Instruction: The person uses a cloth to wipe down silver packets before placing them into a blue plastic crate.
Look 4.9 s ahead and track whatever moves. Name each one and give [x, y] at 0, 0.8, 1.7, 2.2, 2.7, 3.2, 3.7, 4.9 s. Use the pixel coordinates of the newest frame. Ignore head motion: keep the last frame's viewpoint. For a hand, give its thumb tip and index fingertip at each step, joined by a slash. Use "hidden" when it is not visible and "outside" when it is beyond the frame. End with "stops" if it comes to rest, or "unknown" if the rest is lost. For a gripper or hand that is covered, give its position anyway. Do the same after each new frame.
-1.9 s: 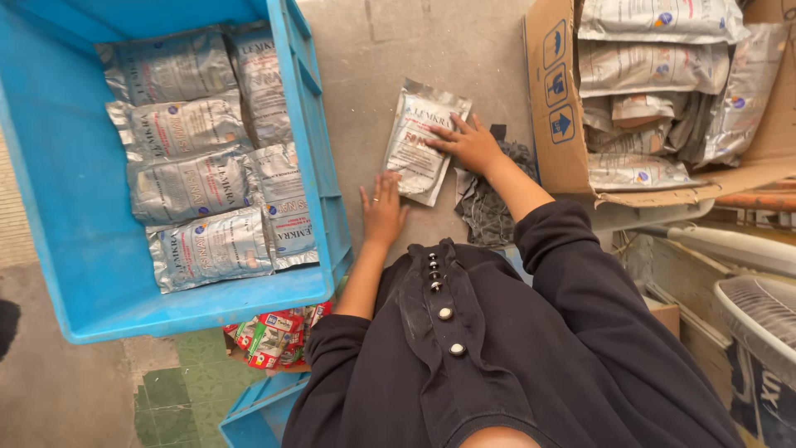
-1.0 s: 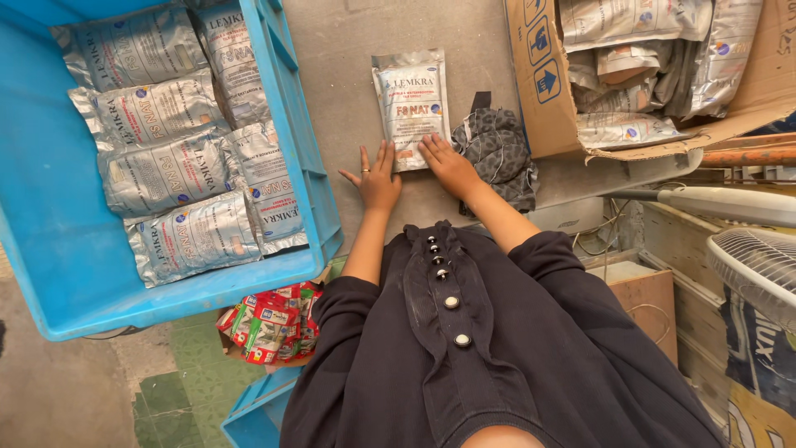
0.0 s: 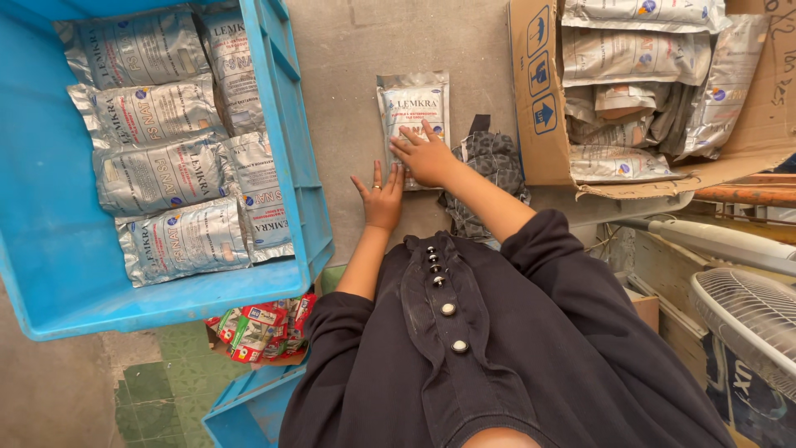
left hand: [399, 183]/[411, 160] [397, 189]/[394, 158] [397, 184]/[410, 159] [398, 194]/[406, 163] [407, 146]/[405, 120] [410, 135]/[401, 106] [424, 125]/[416, 94] [416, 134]/[403, 102]
right hand: [406, 177]/[383, 151] [390, 180]/[380, 160] [396, 135]/[395, 108] [391, 121]/[387, 91] [404, 156]/[423, 122] [408, 156]/[425, 116] [430, 125]/[448, 93] [420, 125]/[440, 94]

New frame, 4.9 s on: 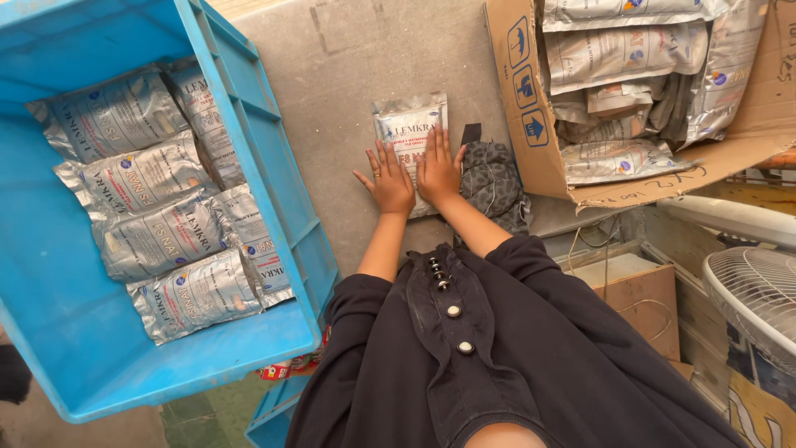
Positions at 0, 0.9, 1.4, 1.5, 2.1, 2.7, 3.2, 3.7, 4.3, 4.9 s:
left hand: [407, 161]/[389, 133] [409, 170]/[402, 145] [422, 169]/[396, 146] [422, 170]/[390, 144] [423, 180]/[392, 141] [438, 187]/[386, 149] [439, 184]/[388, 147] [437, 188]/[403, 146] [400, 104]/[384, 81] [401, 83]/[378, 62]
right hand: [409, 152]/[426, 118] [405, 164]/[418, 133] [423, 187]/[424, 154] [432, 188]/[422, 165] [383, 134]/[382, 103] [379, 148]/[378, 107] [379, 139]/[377, 103] [402, 139]/[416, 98] [400, 145]/[405, 98] [392, 137]/[399, 87]

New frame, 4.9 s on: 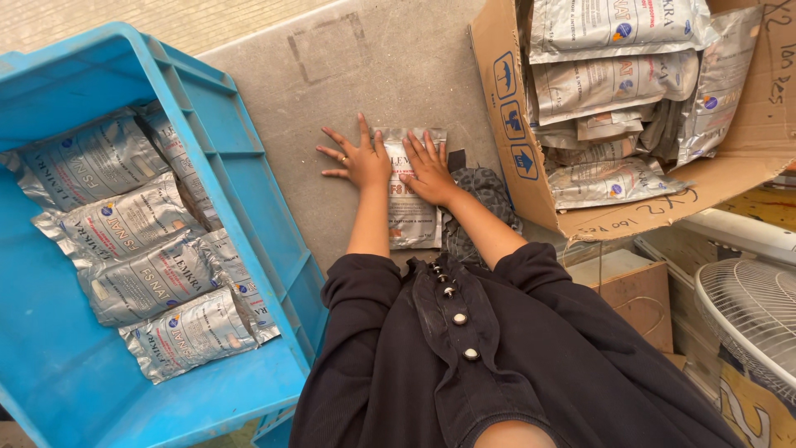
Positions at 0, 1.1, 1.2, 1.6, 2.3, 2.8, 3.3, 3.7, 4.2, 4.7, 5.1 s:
silver Lemkra packet: [412, 188] [405, 186] [404, 183] [405, 181] [405, 183] [405, 181] [404, 172] [405, 170] [398, 190] [388, 184] [381, 190]
dark gray patterned cloth: [480, 212] [480, 212] [480, 212] [480, 212] [480, 212] [480, 212] [480, 212] [480, 212] [480, 212] [479, 219] [429, 232]
left hand: [383, 119]/[358, 98] [384, 181]/[351, 161] [383, 182]/[354, 163] [381, 192]/[356, 173] [404, 196]/[391, 167] [401, 182]/[369, 157] [400, 162]/[387, 127] [399, 152]/[373, 125] [434, 200]/[400, 169] [398, 232]/[378, 192] [382, 244]/[356, 211]
right hand: [377, 177]/[382, 124] [383, 174]/[408, 130] [385, 174]/[407, 132] [393, 185]/[404, 146] [392, 206]/[410, 163] [393, 190]/[412, 151] [394, 171]/[407, 124] [393, 171]/[414, 124] [416, 196]/[422, 157] [441, 224]/[435, 200] [376, 271]/[374, 228]

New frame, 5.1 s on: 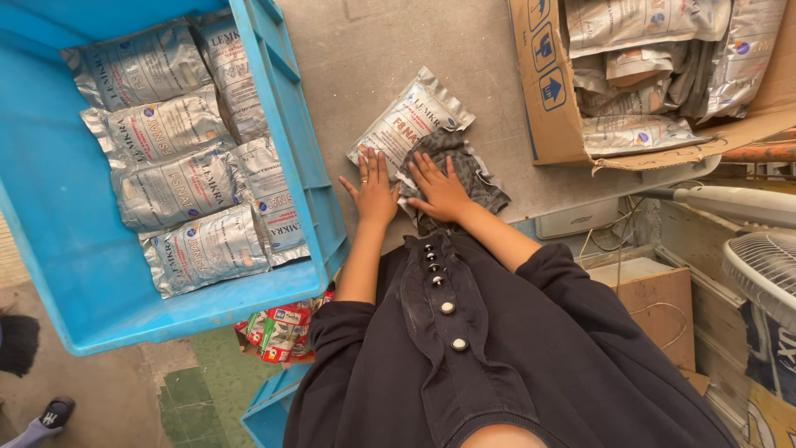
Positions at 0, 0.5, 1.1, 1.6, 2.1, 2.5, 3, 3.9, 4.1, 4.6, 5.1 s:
dark gray patterned cloth: [451, 178] [451, 184] [459, 155] [458, 147] [458, 133] [447, 143] [448, 153] [463, 164] [460, 179] [462, 171] [466, 172]
right hand: [397, 205]/[399, 165] [394, 209]/[388, 174] [417, 182]/[402, 134] [420, 186]/[393, 142] [422, 168]/[396, 125] [404, 191]/[382, 144] [407, 209]/[387, 157] [403, 166]/[418, 123] [402, 208]/[396, 166] [396, 185]/[417, 140] [392, 167]/[426, 128]

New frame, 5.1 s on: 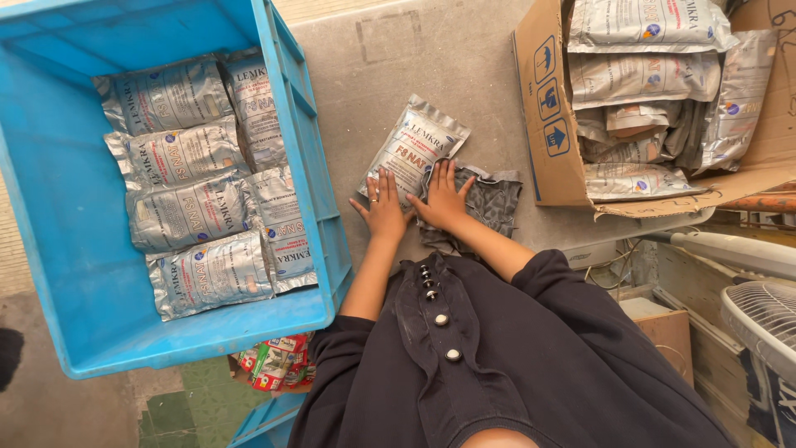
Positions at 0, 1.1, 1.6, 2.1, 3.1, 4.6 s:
left hand: [421, 215]/[392, 170] [411, 226]/[393, 169] [409, 225]/[393, 169] [409, 228]/[394, 168] [411, 227]/[394, 169] [419, 216]/[393, 167]
right hand: [400, 199]/[434, 162] [400, 250]/[402, 204] [417, 248]/[391, 219] [420, 252]/[392, 222] [408, 231]/[396, 210] [409, 217]/[400, 178]

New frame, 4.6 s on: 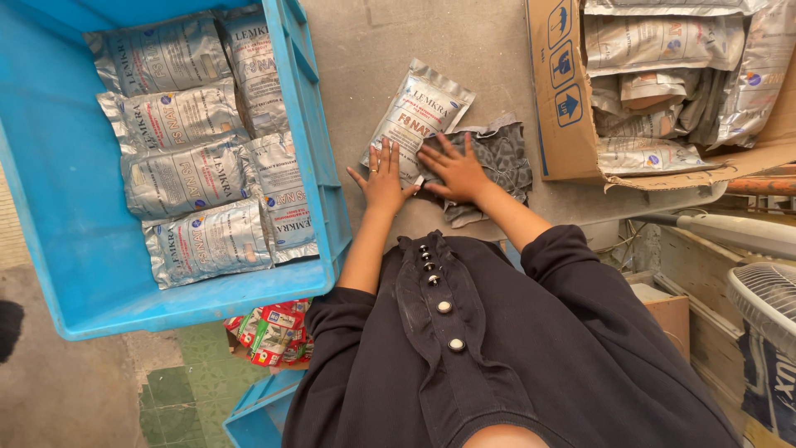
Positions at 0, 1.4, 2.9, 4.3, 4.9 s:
silver Lemkra packet: [419, 123] [407, 119] [408, 158] stops
dark gray patterned cloth: [480, 168] [464, 110] [502, 185] [508, 205] [509, 192]
left hand: [423, 192]/[398, 141] [429, 186]/[394, 139] [437, 190]/[429, 140] [443, 204]/[429, 136] [430, 213]/[429, 138]
right hand: [413, 193]/[404, 153] [388, 104]/[396, 72] [419, 187]/[441, 146] [423, 216]/[445, 172] [445, 234]/[429, 204]

